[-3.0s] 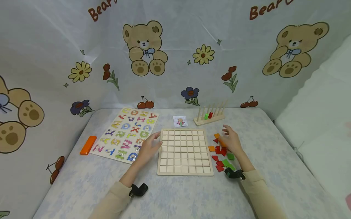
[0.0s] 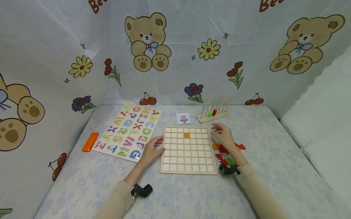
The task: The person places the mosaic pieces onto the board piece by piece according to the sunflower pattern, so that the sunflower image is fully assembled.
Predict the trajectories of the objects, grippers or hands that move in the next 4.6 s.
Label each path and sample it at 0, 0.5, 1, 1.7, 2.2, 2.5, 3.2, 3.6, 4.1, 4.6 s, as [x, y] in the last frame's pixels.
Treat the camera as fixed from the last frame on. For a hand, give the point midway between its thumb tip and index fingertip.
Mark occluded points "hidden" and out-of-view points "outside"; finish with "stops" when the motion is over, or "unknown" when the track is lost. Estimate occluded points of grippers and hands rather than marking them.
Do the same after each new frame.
red triangle tile: [220, 139] [220, 139] [220, 138] [193, 135] stops
red triangle tile: [235, 144] [235, 144] [235, 144] [235, 144] [235, 144] [235, 144] [235, 144] [233, 143] [214, 134] [180, 133]
right hand: [214, 128] [226, 134] [222, 135] [195, 132] [195, 131] [201, 130] [238, 142] [235, 140] [216, 132] [181, 132]

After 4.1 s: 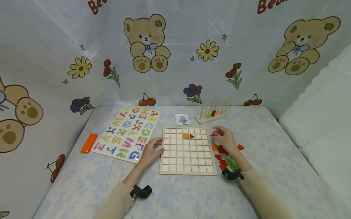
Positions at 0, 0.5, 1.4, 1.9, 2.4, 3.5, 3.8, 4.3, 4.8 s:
red triangle tile: [213, 134] [179, 134] stops
orange square tile: [221, 133] [221, 133] [221, 133] [221, 132] [211, 132] [180, 141] stops
right hand: [215, 132] [180, 133] [200, 129] [225, 130] [214, 130] [182, 139] [182, 139] [212, 133] [226, 137]

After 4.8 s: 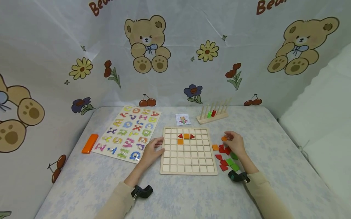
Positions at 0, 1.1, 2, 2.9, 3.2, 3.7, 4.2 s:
orange round tile: [224, 139] [186, 141] stops
orange square tile: [216, 147] [216, 147] [215, 147] [195, 142] stops
right hand: [227, 137] [187, 140] [218, 144] [197, 141] [195, 141] [208, 142] [239, 148]

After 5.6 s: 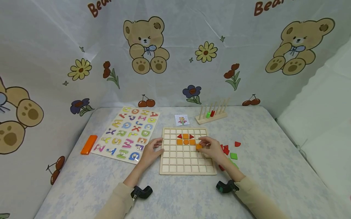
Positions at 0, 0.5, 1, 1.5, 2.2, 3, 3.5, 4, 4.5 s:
orange square tile: [199, 147] [186, 148] stops
red triangle tile: [220, 146] [220, 146] [220, 146] [221, 146] [221, 144] [196, 147] [193, 147] stops
right hand: [201, 145] [187, 146] [194, 145] [225, 143] [225, 142] [197, 146] [193, 147] [208, 143] [229, 144]

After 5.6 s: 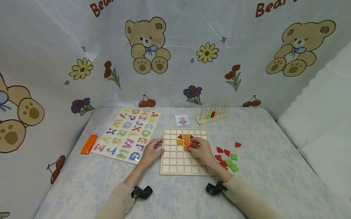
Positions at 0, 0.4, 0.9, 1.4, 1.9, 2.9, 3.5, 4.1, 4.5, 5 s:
red triangle tile: [189, 146] [180, 148] stops
green square tile: [234, 157] [234, 157] [234, 157] [234, 157] [234, 156] [187, 155] stops
green square tile: [229, 162] [229, 162] [229, 162] [229, 162] [229, 162] [229, 162] [229, 162] [229, 162] [231, 160] [223, 156]
right hand: [191, 145] [181, 146] [182, 146] [213, 147] [236, 153] [187, 153] [192, 153] [230, 158] [234, 158] [224, 155]

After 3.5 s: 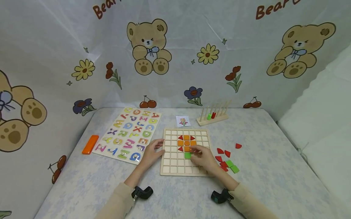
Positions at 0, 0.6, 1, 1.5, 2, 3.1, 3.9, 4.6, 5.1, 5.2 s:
green square tile: [229, 164] [230, 163] [232, 161] [223, 157] [190, 161] stops
green square tile: [235, 169] [235, 169] [235, 169] [235, 169] [235, 169] hidden [229, 164] [189, 169] stops
right hand: [193, 153] [230, 159] [234, 159] [225, 156] [192, 160] [217, 159] [229, 163] [189, 169] [193, 165] [199, 158]

